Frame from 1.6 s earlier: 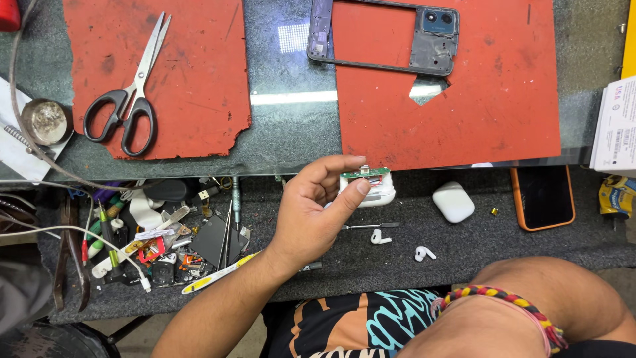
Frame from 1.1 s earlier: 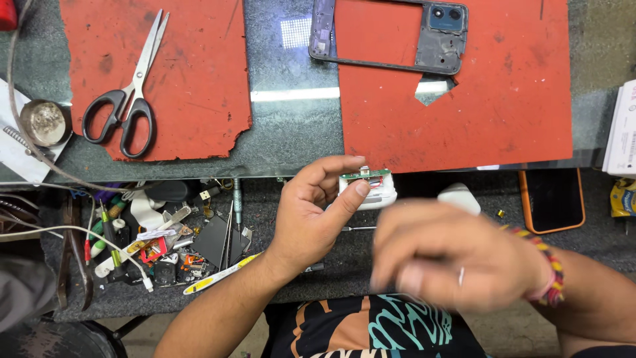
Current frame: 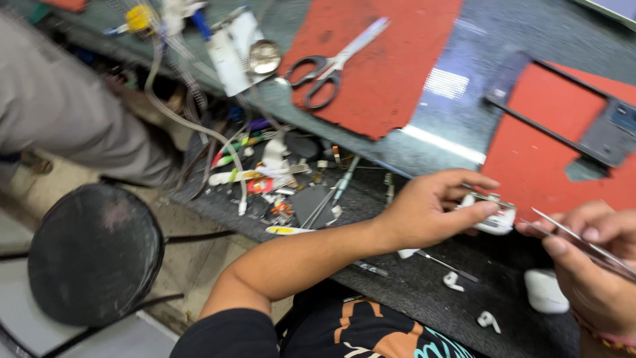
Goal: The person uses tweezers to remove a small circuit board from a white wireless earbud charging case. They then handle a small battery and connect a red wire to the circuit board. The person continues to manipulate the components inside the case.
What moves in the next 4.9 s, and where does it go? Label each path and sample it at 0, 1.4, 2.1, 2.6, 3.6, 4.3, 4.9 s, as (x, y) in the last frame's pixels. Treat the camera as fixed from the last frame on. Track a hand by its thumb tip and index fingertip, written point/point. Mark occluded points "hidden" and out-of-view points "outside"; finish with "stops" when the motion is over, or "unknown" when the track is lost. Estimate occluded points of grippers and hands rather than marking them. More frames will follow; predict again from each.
white earbud charging case insert with circuit board: (491, 214) (578, 190) (596, 193) stops
metal tweezers: (586, 246) outside outside stops
left hand: (488, 212)/(498, 189) (580, 209)/(570, 161) (598, 213)/(589, 177) (599, 214)/(590, 192) stops
right hand: (557, 242)/(588, 243) (600, 223)/(625, 214) (622, 222)/outside (623, 225)/outside (619, 225)/outside (620, 224)/outside (622, 223)/outside

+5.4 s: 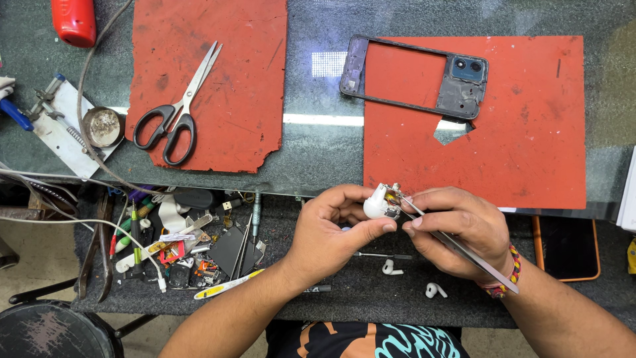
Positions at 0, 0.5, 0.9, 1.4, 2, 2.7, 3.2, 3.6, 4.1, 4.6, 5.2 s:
metal tweezers: (458, 246) (468, 247) (476, 243) (468, 246) (470, 248) (459, 245) (458, 247) (458, 247) (458, 248) (457, 249) (456, 253)
left hand: (386, 227)/(380, 199) (384, 219)/(379, 192) (375, 208)/(373, 187) (372, 208)/(372, 186) (373, 208)/(372, 185) (373, 212)/(374, 188) (373, 212)/(370, 170) (373, 212)/(372, 172) (373, 211)/(373, 171) (371, 212)/(373, 172) (372, 217)/(370, 175)
right hand: (406, 229)/(419, 221) (414, 232)/(431, 222) (425, 222)/(438, 213) (417, 228)/(427, 217) (417, 228)/(427, 218) (408, 227)/(421, 215) (405, 226)/(417, 215) (405, 225)/(416, 214) (407, 227)/(420, 216) (406, 227)/(419, 216) (404, 228)/(413, 221)

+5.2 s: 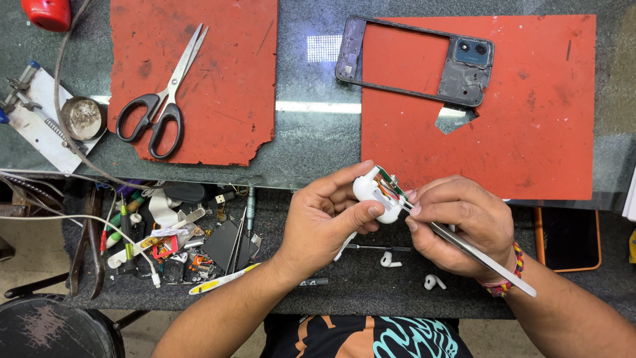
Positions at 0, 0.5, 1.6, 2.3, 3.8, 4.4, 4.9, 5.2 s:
metal tweezers: (465, 247) (451, 251) (453, 255) (444, 250) (435, 247) stops
left hand: (374, 209)/(372, 165) (379, 221)/(372, 172) (374, 212)/(374, 168) (374, 219)/(370, 172) (366, 213)/(366, 168) (374, 218)/(371, 172) (368, 212)/(371, 167) (366, 208)/(371, 165)
right hand: (409, 220)/(419, 213) (402, 220)/(406, 213) (396, 230)/(407, 223) (404, 226)/(410, 218) (398, 227)/(412, 224) (399, 222)/(409, 218) (401, 227)/(415, 228) (401, 229)/(417, 229)

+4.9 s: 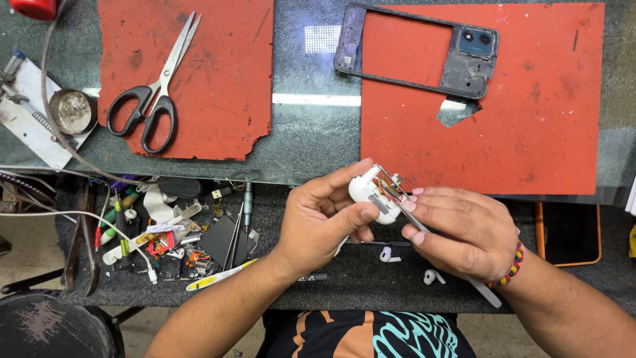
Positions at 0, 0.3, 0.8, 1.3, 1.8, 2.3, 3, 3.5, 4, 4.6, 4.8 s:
metal tweezers: (443, 249) (443, 247) (445, 243) (444, 246) (451, 244) (451, 242) (447, 239) (447, 239) (452, 237) stops
right hand: (403, 225)/(418, 227) (403, 228)/(420, 228) (406, 222)/(419, 215) (410, 223)/(416, 222) (408, 224)/(433, 223) (405, 216)/(429, 220) (403, 213)/(424, 217) stops

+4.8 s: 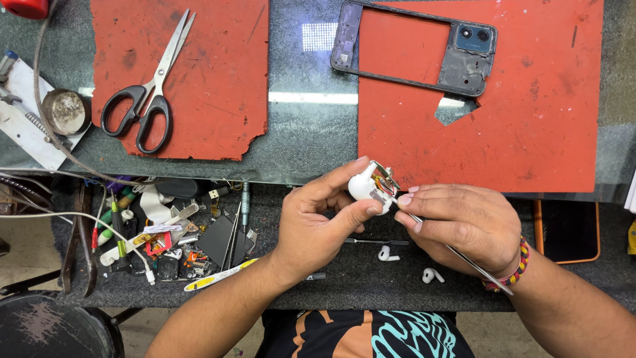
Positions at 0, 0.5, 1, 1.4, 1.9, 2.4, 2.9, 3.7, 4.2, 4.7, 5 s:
left hand: (370, 209)/(365, 163) (369, 212)/(366, 165) (367, 202)/(367, 158) (372, 210)/(370, 163) (374, 208)/(380, 174) (376, 211)/(380, 179) stops

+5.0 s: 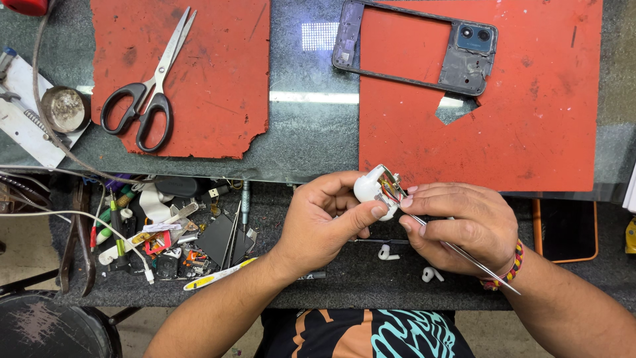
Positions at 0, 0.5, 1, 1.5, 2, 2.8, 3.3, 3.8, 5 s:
white earbud charging case insert with circuit board: (379, 191) (380, 191) (378, 190) (377, 190) (376, 192) (374, 197) (373, 200) (373, 200) (371, 206)
metal tweezers: (452, 247) (452, 247) (445, 251) (443, 255) (443, 252) (445, 255) (456, 260) (455, 269) (414, 256)
left hand: (377, 209)/(380, 182) (377, 210)/(380, 181) (377, 210)/(379, 180) (373, 204)/(378, 181) (373, 208)/(377, 183) (372, 212)/(373, 193) (369, 213)/(369, 198) (366, 204)/(365, 186) (377, 234)/(371, 191)
right hand: (400, 218)/(425, 223) (400, 219)/(425, 222) (398, 217)/(415, 223) (401, 224)/(417, 230) (398, 222)/(417, 226) (398, 230)/(417, 233) (405, 233)/(428, 237) (404, 240)/(429, 246) (390, 213)/(397, 199)

